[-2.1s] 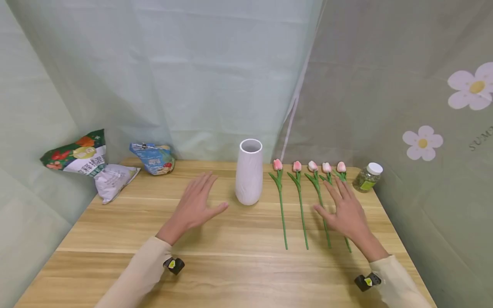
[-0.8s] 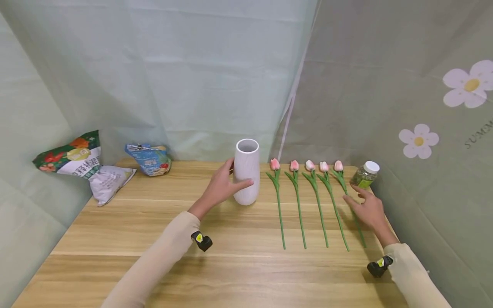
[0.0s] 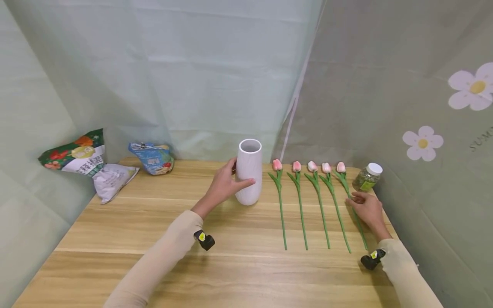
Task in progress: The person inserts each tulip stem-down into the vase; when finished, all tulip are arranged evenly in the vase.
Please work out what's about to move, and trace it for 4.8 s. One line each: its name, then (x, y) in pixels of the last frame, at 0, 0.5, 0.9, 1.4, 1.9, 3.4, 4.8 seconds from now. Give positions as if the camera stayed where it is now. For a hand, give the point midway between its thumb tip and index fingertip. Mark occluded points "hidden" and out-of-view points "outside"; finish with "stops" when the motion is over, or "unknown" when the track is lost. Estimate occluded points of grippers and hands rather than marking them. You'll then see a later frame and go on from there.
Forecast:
pink tulip with green stem: (348, 192) (348, 191) (348, 191) (351, 189) (356, 178) (351, 128) (334, 89)
right hand: (343, 196) (345, 196) (344, 199) (346, 194) (351, 185) (332, 142) (309, 99)

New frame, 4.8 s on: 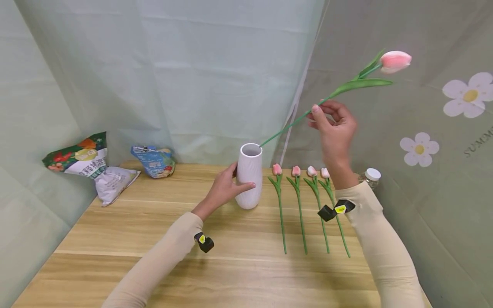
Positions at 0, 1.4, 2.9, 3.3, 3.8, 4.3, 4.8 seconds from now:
pink tulip with green stem: (333, 95) (272, 137) (256, 148) stops
right hand: (308, 104) (257, 144) (259, 151) (281, 160) (307, 176) (321, 190) (328, 199)

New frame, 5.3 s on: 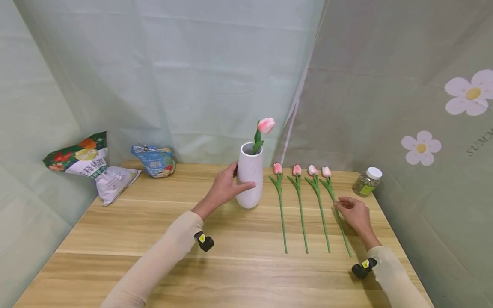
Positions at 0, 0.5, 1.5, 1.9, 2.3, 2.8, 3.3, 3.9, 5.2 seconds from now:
pale pink tulip with green stem: (333, 197) (333, 196) (335, 195) (341, 184) (343, 173) (351, 161) (356, 146) (356, 135) (346, 105)
right hand: (329, 201) (327, 202) (331, 203) (336, 193) (338, 184) (342, 171) (341, 158) (333, 147) (320, 113)

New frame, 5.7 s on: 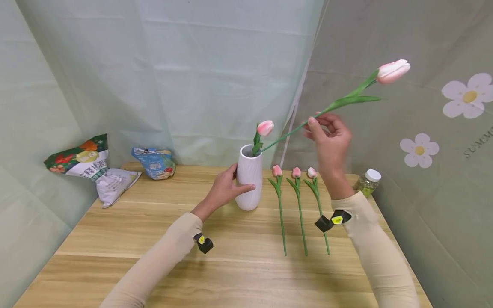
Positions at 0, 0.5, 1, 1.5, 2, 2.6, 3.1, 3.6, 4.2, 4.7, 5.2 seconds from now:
pale pink tulip with green stem: (329, 109) (306, 119) (288, 127) (275, 135) (266, 142) (256, 145) (255, 148) (249, 147) stops
right hand: (304, 117) (284, 128) (269, 137) (259, 144) (255, 147) (250, 147) (250, 150) (243, 152) (273, 158) (300, 176) (313, 190)

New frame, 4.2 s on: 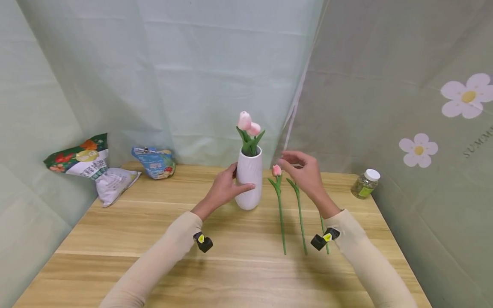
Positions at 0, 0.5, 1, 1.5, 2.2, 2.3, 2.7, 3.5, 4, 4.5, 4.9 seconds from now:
whitish-pink tulip with green stem: (323, 224) (323, 224) (323, 224) (323, 224) (323, 224) (323, 224) (315, 193) (317, 193) (322, 181) (324, 168) (327, 158)
right hand: (273, 158) (299, 175) (312, 190) (314, 198) (311, 200) (311, 201) (311, 201) (314, 202) (319, 193) (323, 181) (323, 171)

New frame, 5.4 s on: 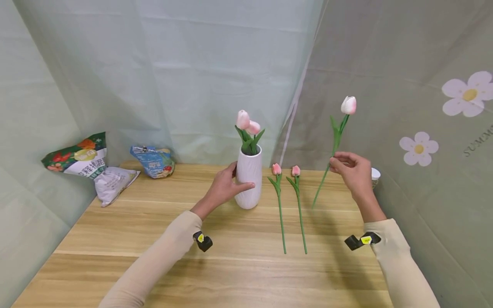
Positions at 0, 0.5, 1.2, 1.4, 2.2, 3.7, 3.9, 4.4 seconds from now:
whitish-pink tulip with green stem: (336, 146) (338, 134) (342, 111) (344, 107) (340, 92) (270, 135) (266, 142) (258, 145)
right hand: (324, 158) (322, 147) (319, 126) (320, 120) (310, 106) (256, 144) stops

